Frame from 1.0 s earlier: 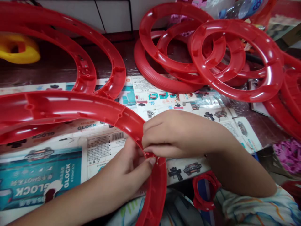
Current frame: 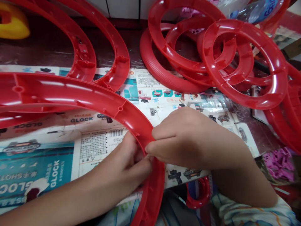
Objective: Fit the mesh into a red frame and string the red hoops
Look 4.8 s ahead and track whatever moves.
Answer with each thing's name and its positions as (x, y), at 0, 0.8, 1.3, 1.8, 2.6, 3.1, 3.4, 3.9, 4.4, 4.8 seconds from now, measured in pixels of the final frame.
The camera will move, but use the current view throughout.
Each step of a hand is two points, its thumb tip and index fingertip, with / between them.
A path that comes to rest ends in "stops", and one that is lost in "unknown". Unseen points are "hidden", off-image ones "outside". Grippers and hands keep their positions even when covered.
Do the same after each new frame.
thin pale string: hidden hidden hidden hidden hidden (157, 148) (158, 148) (152, 143) (147, 129) (150, 126)
left hand: (154, 153)/(149, 150) (150, 157)/(156, 147) (155, 156)/(154, 143) (150, 158)/(149, 147) (151, 156)/(152, 153) (158, 154)/(153, 142) (158, 156)/(151, 143) (157, 155)/(152, 143) (158, 139)/(154, 141) (158, 138)/(154, 137)
right hand: (162, 139)/(173, 153) (153, 141)/(165, 157) (156, 146)/(162, 156) (148, 146)/(153, 153) (144, 135)/(143, 147) (149, 136)/(149, 145) (153, 133)/(149, 141) (145, 123)/(141, 133) (157, 116)/(148, 116) (165, 120)/(167, 125)

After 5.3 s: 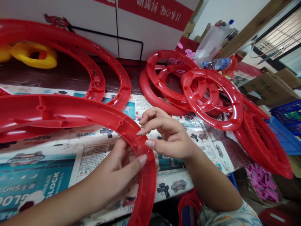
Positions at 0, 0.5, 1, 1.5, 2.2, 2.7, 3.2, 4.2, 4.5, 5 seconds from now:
large red plastic hoop frame: (119, 122) (122, 126) (125, 128) (126, 131) (112, 106) (112, 106) (117, 110) (116, 115) (116, 118) (121, 120)
thin pale string: (142, 143) (145, 149) (147, 156) hidden hidden hidden hidden hidden hidden hidden
left hand: (149, 150)/(144, 135) (148, 152)/(145, 142) (142, 152)/(145, 147) (148, 157)/(144, 149) (143, 165)/(145, 152) (141, 169)/(147, 153) unknown
right hand: (145, 143)/(141, 137) (142, 143)/(135, 146) (147, 144)/(140, 146) (142, 148)/(146, 150) (150, 148)/(142, 155) (143, 153)/(141, 158) (146, 146)/(142, 151) (142, 151)/(138, 157) (144, 146)/(140, 152) (142, 147)/(139, 154)

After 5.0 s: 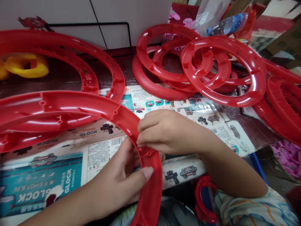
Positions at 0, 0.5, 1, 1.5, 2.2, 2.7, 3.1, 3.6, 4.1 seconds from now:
large red plastic hoop frame: (114, 112) (115, 117) (121, 121) (117, 121) (108, 115) (107, 116) (111, 117) (108, 115) (105, 112)
left hand: (153, 159)/(149, 139) (144, 153)/(139, 139) (149, 162)/(149, 147) (140, 148)/(135, 134) (144, 162)/(144, 146) (148, 164)/(147, 152) (154, 166)/(152, 147) (154, 154)/(151, 143) (153, 152)/(154, 142)
right hand: (141, 137)/(140, 145) (143, 132)/(147, 137) (137, 132)/(140, 137) (136, 136)/(141, 140) (140, 137)/(141, 140) (135, 139)/(139, 140) (139, 135)/(143, 139) (141, 139)/(140, 140) (140, 142)/(134, 142)

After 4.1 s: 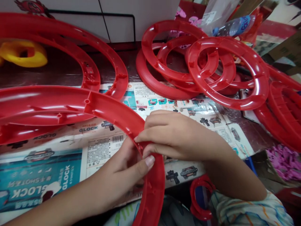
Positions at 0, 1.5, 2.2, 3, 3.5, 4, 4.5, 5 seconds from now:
large red plastic hoop frame: (109, 110) (102, 106) (110, 111) (108, 109) (109, 112) (109, 111) (108, 112) (101, 112)
right hand: (145, 143)/(138, 142) (146, 142)/(148, 143) (146, 142)/(148, 144) (148, 154)/(155, 162) (148, 150)/(156, 155) (146, 145)/(165, 149) (143, 144)/(157, 148) (141, 153)/(137, 147)

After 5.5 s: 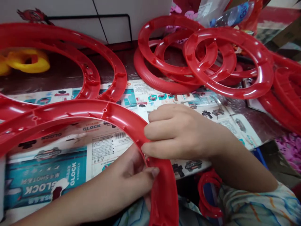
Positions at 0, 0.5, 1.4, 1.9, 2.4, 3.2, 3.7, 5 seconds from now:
large red plastic hoop frame: (109, 113) (120, 116) (128, 117) (129, 119) (130, 121) (128, 120) (118, 109) (121, 109)
thin pale string: hidden hidden hidden hidden hidden hidden (160, 80) (154, 82)
left hand: (165, 161)/(163, 157) (168, 168)/(163, 164) unknown
right hand: (146, 143)/(153, 146) (149, 154)/(169, 154) (155, 166)/(171, 164) unknown

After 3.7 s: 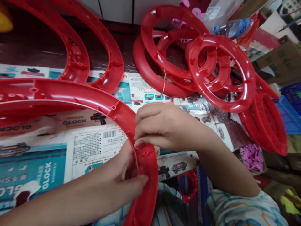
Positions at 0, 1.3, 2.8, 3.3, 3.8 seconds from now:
large red plastic hoop frame: (112, 108) (115, 107) (111, 105) (116, 108) (119, 110)
thin pale string: (164, 85) (156, 84) hidden hidden hidden
left hand: (151, 171)/(150, 131) (151, 164)/(153, 157) unknown
right hand: (136, 134)/(138, 140) (143, 161)/(150, 163) (142, 152)/(155, 157) (142, 152)/(159, 158) (144, 157)/(156, 162)

